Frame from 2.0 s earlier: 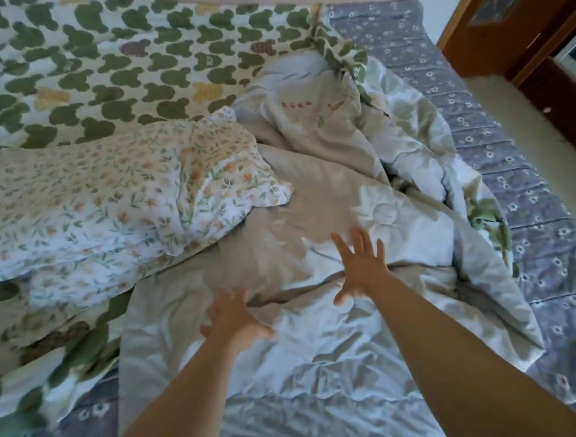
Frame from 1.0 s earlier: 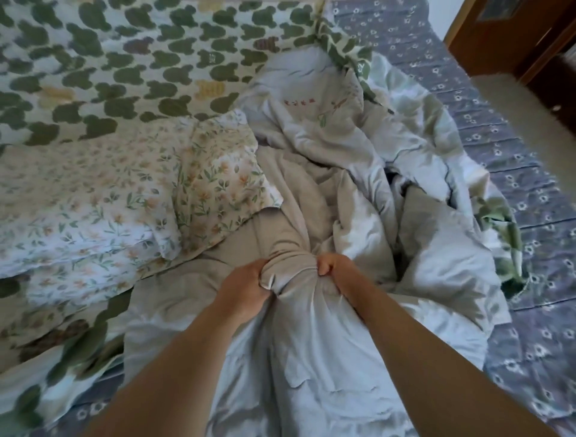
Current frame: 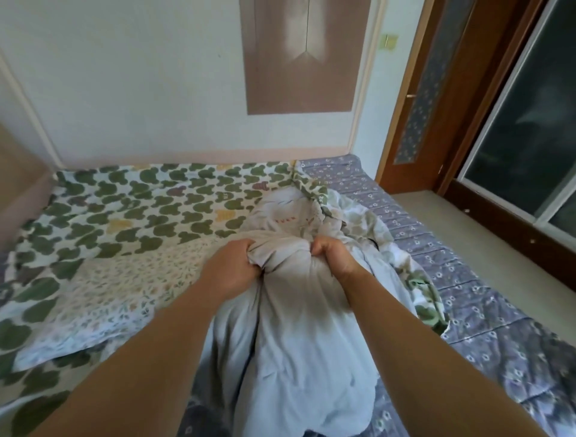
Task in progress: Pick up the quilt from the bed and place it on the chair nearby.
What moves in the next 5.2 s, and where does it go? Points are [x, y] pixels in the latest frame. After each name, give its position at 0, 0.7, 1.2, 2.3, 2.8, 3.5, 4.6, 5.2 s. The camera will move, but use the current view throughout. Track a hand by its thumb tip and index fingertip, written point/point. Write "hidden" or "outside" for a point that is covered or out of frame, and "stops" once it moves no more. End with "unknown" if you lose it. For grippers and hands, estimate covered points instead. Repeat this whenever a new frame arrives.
light gray quilt: [297, 297] [346, 255] [332, 264] [319, 298] [325, 286] [332, 273] [301, 280] [307, 281]
left hand: [264, 260]/[264, 248] [319, 243]/[314, 245] [310, 261]/[286, 276] [290, 304]/[285, 311] unknown
right hand: [310, 254]/[307, 253] [348, 234]/[363, 232] [337, 252]/[353, 254] [326, 286]/[318, 290] unknown

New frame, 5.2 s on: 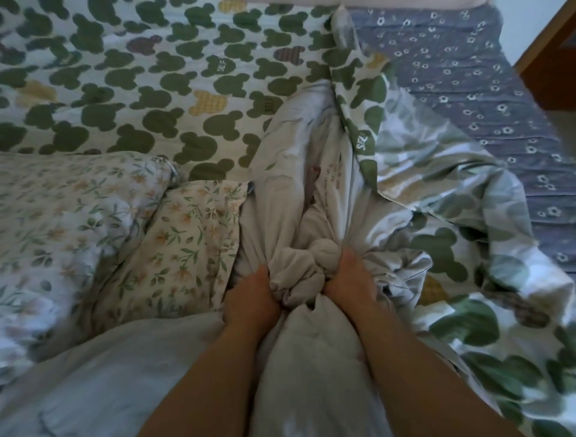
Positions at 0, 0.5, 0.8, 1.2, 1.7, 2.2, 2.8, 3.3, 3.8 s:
light gray quilt: [306, 297] [297, 399] hidden hidden hidden hidden hidden hidden hidden
left hand: [279, 284]/[270, 275] [250, 367]/[231, 334] unknown
right hand: [320, 274]/[340, 253] [346, 357]/[390, 281] unknown

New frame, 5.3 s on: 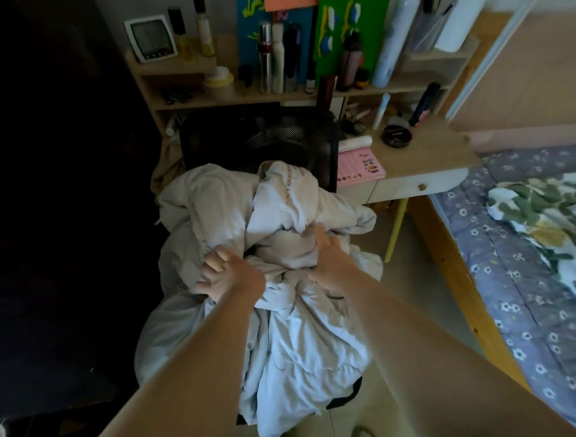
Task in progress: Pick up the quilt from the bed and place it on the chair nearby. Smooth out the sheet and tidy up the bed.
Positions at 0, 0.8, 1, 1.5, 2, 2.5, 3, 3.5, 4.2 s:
light gray quilt: [275, 284] [408, 254] [408, 254] hidden hidden hidden hidden hidden hidden
green and white patterned bed sheet: outside outside outside outside outside [574, 250] outside outside [575, 272]
left hand: [253, 271]/[213, 248] outside outside outside outside [574, 278]/outside [563, 281]/[559, 284] [510, 306]/[498, 299] [500, 222]/[475, 215]
right hand: [311, 269]/[313, 221] outside outside outside outside outside outside [551, 353]/[546, 359] [525, 252]/[529, 251]

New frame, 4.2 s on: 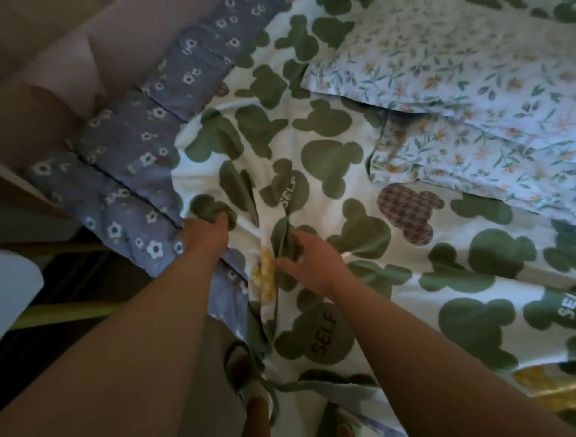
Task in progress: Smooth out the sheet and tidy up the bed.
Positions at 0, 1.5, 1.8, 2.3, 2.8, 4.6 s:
green and white patterned bed sheet: [360, 207] [316, 137] [283, 114] [240, 100] [269, 123] [250, 124]
left hand: [224, 210]/[190, 219] [214, 187]/[214, 183] [114, 173]/[114, 176] [81, 164]/[28, 142] [126, 133]/[131, 128] [138, 222]/[144, 233]
right hand: [276, 259]/[288, 233] [245, 128]/[243, 103] [204, 132]/[202, 128] [145, 115]/[132, 114] [181, 120]/[189, 125] [198, 208]/[201, 219]

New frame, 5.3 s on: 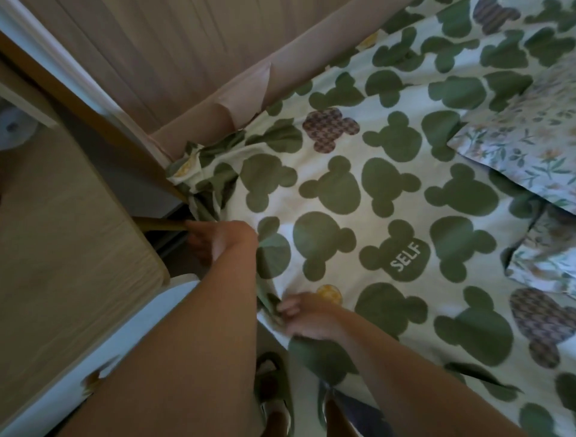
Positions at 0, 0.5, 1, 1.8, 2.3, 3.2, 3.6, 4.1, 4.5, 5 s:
green and white patterned bed sheet: [396, 198] [378, 173] [371, 177] [371, 180] [405, 203] [514, 364] [508, 364] [519, 357] [471, 283] [404, 169]
left hand: [223, 230]/[189, 234] [235, 164]/[241, 179] [245, 178]/[227, 170] [211, 190]/[184, 154] [335, 262]/[331, 236] [390, 427]/[400, 421] outside outside [376, 325]/[381, 307] [299, 161]/[302, 153]
right hand: [282, 332]/[272, 311] [262, 210]/[258, 187] [256, 205]/[256, 181] [261, 220]/[246, 213] [388, 284]/[381, 292] outside outside outside [448, 369]/[447, 330] [368, 223]/[364, 205]

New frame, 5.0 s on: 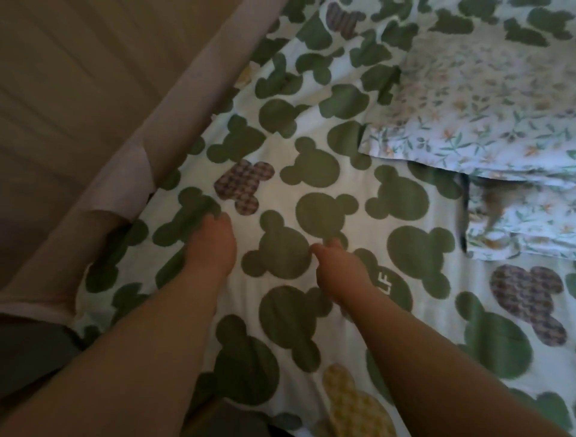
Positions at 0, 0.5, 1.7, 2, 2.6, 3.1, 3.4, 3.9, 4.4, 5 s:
green and white patterned bed sheet: [333, 198] [304, 160] [310, 127] [318, 106] [322, 87] [330, 76] [327, 68] [346, 46] [349, 43] [355, 41]
left hand: [222, 232]/[222, 221] [179, 186]/[172, 180] [199, 158]/[195, 139] [216, 98]/[215, 95] [250, 87]/[248, 89] [265, 76]/[262, 59] [279, 87]/[253, 65] [276, 23]/[270, 26] [280, 23]/[281, 3] [292, 33]/[281, 26]
right hand: [323, 267]/[311, 247] [270, 210]/[261, 195] [283, 169]/[266, 142] [276, 167]/[262, 142] [283, 114]/[279, 109] [289, 111]/[296, 89] [297, 83]/[313, 65] [297, 76]/[311, 58] stops

